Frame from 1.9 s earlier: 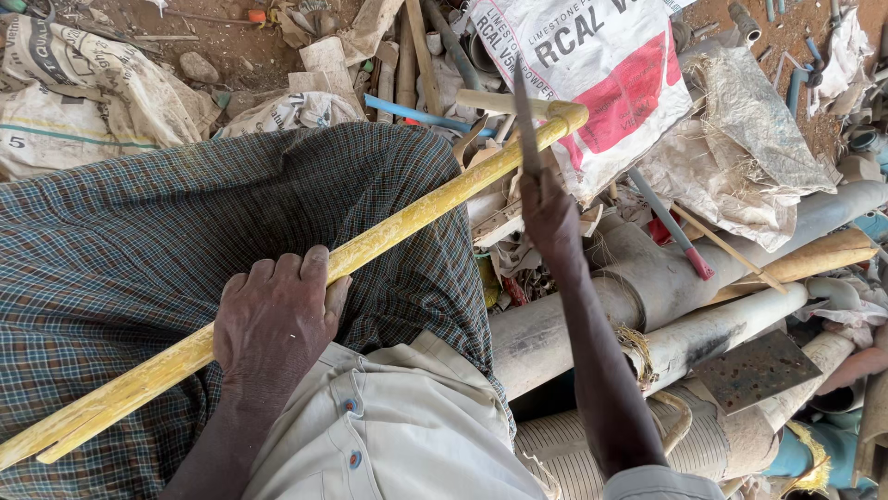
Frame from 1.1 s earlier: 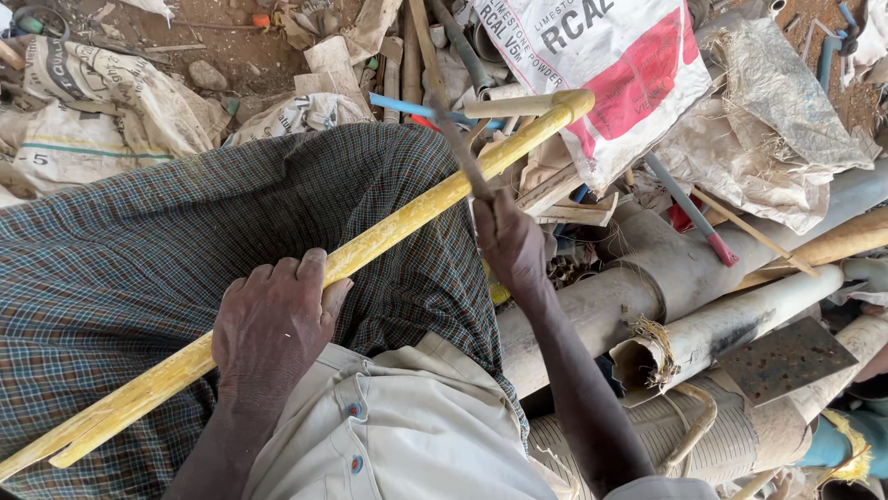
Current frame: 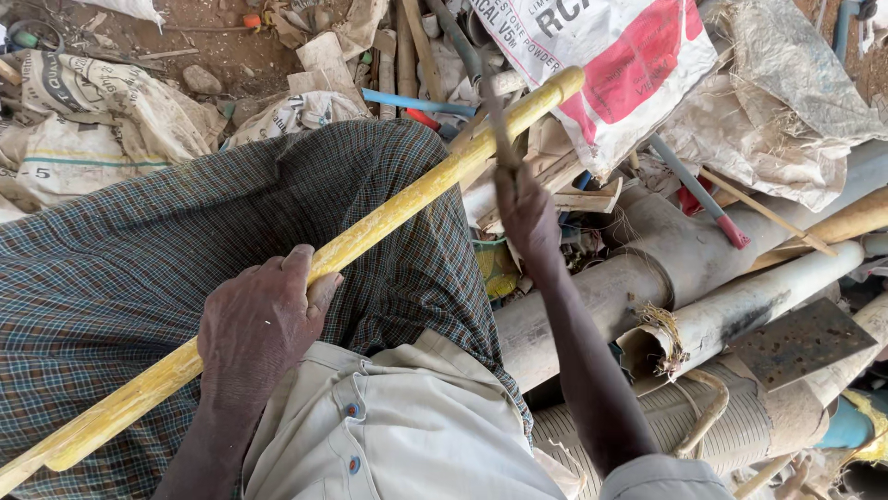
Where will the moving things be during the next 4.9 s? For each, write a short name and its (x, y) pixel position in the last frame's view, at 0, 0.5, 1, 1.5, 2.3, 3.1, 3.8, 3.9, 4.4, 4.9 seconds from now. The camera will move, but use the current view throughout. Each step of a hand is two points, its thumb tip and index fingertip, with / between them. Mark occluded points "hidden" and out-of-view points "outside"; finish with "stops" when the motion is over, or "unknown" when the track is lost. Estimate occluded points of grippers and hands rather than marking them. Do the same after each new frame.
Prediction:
knife with green handle: (504, 147) (497, 153) (515, 147) (536, 143) (551, 128) (487, 192) (559, 133) (566, 137) (555, 130) (551, 129)
right hand: (504, 174)/(499, 186) (502, 175)/(498, 185) (506, 164)/(500, 171) (516, 164)/(507, 172) (546, 151)/(552, 150) (500, 222)/(507, 213) (548, 163)/(560, 166) (554, 163)/(567, 165) (535, 148)/(544, 153) (537, 163)/(548, 167)

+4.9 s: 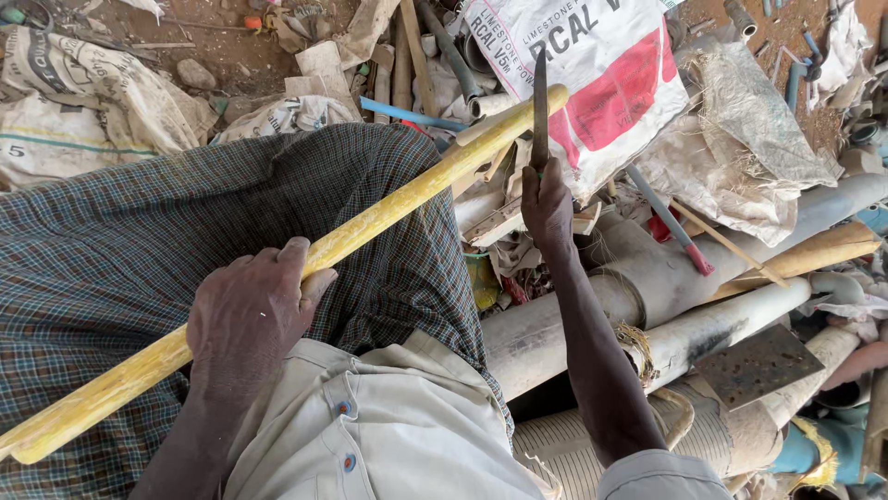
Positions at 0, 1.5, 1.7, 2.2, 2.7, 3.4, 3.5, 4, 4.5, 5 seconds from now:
knife with green handle: (540, 140) (546, 129) (544, 125) (520, 134) (555, 111) (552, 92) (547, 101) (550, 109) (536, 127) (527, 136)
right hand: (525, 171)/(534, 175) (534, 151)/(532, 153) (535, 147)/(545, 147) (518, 163)/(522, 156) (532, 149)/(538, 152) (537, 133)/(548, 139) (542, 133)/(554, 138) (532, 137)/(538, 142) (536, 146)/(539, 148) (527, 157)/(529, 156)

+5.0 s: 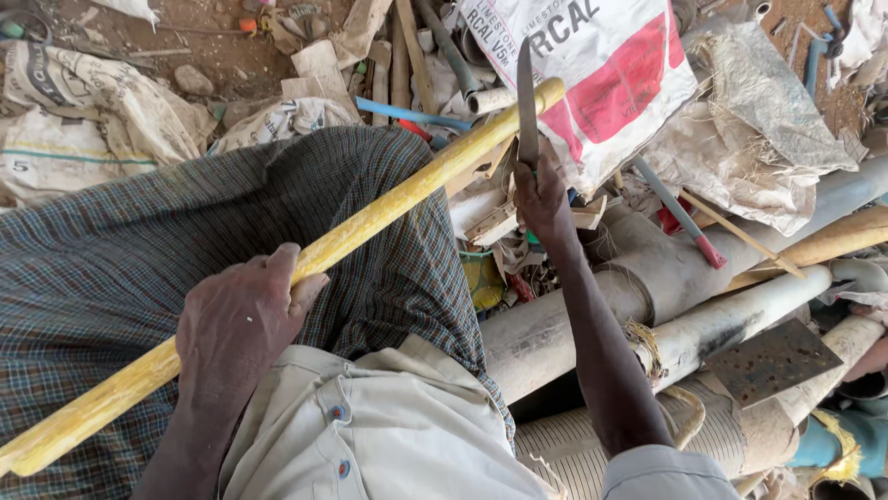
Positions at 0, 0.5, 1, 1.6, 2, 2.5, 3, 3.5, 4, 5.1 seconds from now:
knife with green handle: (529, 133) (528, 124) (546, 148) (527, 143) (472, 194) (461, 202) (460, 208) (493, 189) (509, 181) (501, 168)
left hand: (324, 285)/(290, 261) (323, 285)/(291, 262) (325, 286)/(292, 256) (319, 283)/(287, 240) (320, 280)/(293, 234) (316, 274)/(278, 268) (318, 276)/(276, 270) (319, 283)/(283, 269) (316, 283)/(280, 257) (315, 280)/(277, 265)
right hand: (529, 155)/(532, 154) (525, 150)/(530, 160) (540, 170)/(544, 177) (524, 172)/(532, 180) (478, 222)/(489, 217) (463, 238)/(474, 227) (470, 235)/(481, 226) (491, 216)/(506, 202) (508, 211)/(515, 213) (499, 205)/(506, 205)

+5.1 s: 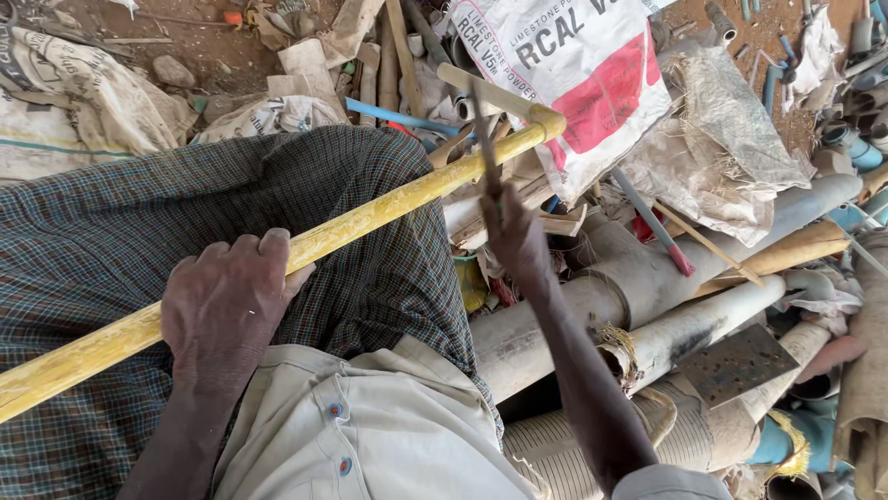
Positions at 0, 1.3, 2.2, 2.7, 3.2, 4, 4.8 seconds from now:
knife with green handle: (490, 168) (452, 192) (533, 145) (459, 187) (451, 200) (524, 158) (523, 157)
left hand: (304, 275)/(266, 259) (301, 278)/(264, 261) (310, 265)/(281, 245) (313, 267)/(276, 253) (316, 272)/(276, 253) (318, 275)/(273, 247) (320, 266)/(278, 258)
right hand: (487, 204)/(494, 204) (456, 229)/(469, 221) (524, 169)/(529, 171) (468, 213)/(478, 212) (453, 228)/(471, 227) (511, 187)/(516, 198) (522, 181)/(513, 195)

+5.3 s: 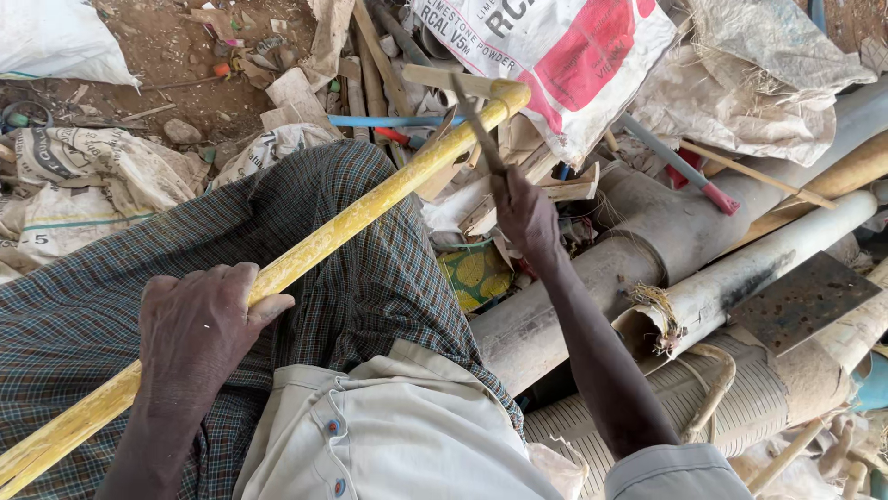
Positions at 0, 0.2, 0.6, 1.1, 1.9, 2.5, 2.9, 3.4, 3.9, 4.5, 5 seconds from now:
knife with green handle: (491, 153) (510, 145) (504, 135) (448, 190) (497, 143) (478, 167) (432, 192) (441, 184) (494, 115) (514, 109) (517, 103)
left hand: (289, 313)/(248, 285) (293, 309)/(247, 294) (298, 299)/(258, 295) (302, 300)/(261, 283) (295, 307)/(254, 299) (294, 299)/(254, 297) (304, 296)/(259, 279) (300, 293)/(256, 293) (296, 293)/(249, 293) (291, 298)/(246, 290) (297, 301)/(252, 292)
right hand: (498, 182)/(504, 189) (503, 184)/(512, 186) (499, 169)/(509, 163) (464, 212)/(469, 193) (494, 169)/(506, 171) (468, 197)/(481, 191) (440, 207)/(449, 201) (444, 211)/(457, 212) (498, 144)/(509, 149) (504, 131)/(519, 137) (507, 130)/(523, 130)

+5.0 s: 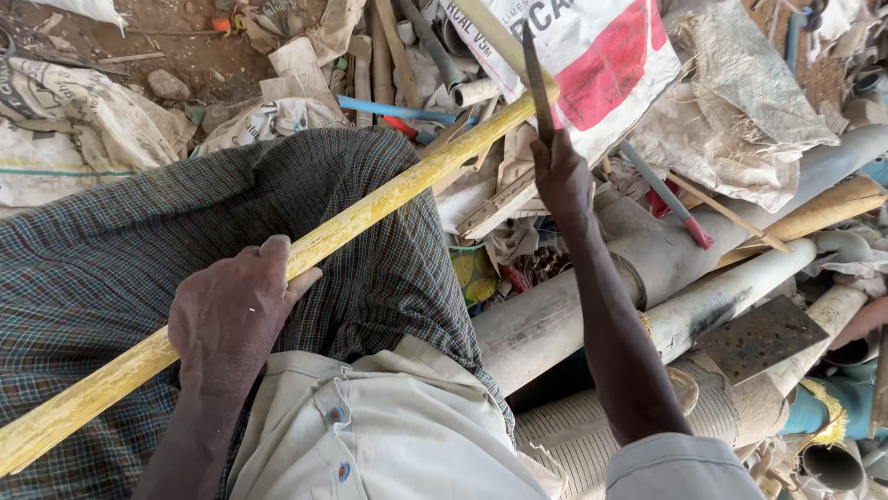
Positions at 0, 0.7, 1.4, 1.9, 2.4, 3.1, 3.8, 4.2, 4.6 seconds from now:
knife with green handle: (542, 112) (526, 133) (468, 167) (513, 115) (540, 127) (474, 172) (500, 168) (524, 157) (535, 137)
left hand: (313, 283)/(267, 269) (312, 280)/(271, 255) (311, 281)/(266, 271) (314, 280)/(269, 259) (318, 285)/(274, 249) (318, 281)/(275, 252) (320, 287)/(275, 256) (322, 282)/(278, 250) (322, 282)/(278, 249)
right hand: (530, 137)/(544, 139) (515, 156)/(527, 156) (468, 197)/(481, 191) (501, 149)/(513, 149) (523, 146)/(531, 145) (479, 195)/(491, 191) (498, 189)/(511, 183) (520, 173)/(534, 172) (531, 159)/(544, 160)

